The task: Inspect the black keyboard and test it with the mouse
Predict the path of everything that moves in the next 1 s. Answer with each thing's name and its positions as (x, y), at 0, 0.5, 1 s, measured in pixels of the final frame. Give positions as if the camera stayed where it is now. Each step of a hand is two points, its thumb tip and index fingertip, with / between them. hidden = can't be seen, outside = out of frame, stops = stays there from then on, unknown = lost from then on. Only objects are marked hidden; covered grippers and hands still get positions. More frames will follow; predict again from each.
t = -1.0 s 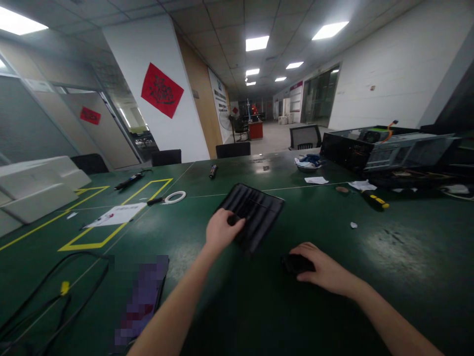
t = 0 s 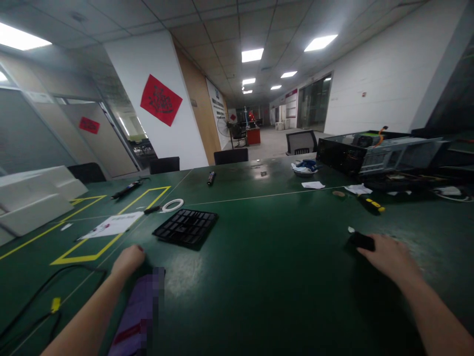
small black mouse: (362, 241) (366, 244) (332, 247)
right hand: (358, 244)/(363, 240) (361, 245)/(376, 237) (327, 250)/(322, 234)

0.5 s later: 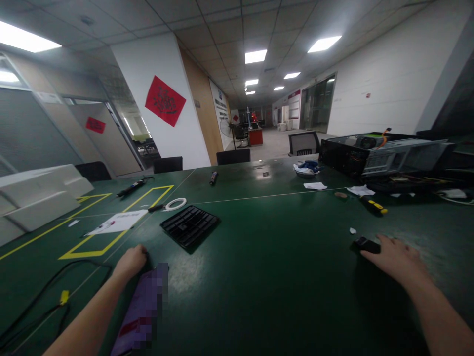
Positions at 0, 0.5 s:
small black mouse: (367, 245) (333, 247)
right hand: (363, 245)/(378, 238) (328, 249)/(323, 234)

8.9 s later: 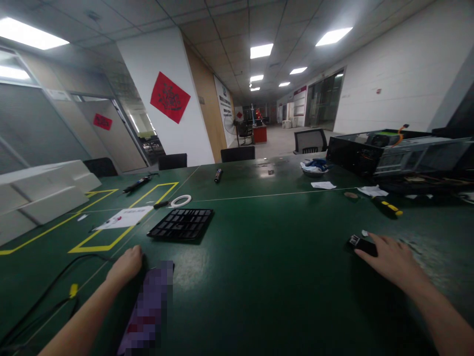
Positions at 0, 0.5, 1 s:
left hand: (142, 255)/(141, 259) (149, 219)/(153, 221) (186, 225)/(180, 230)

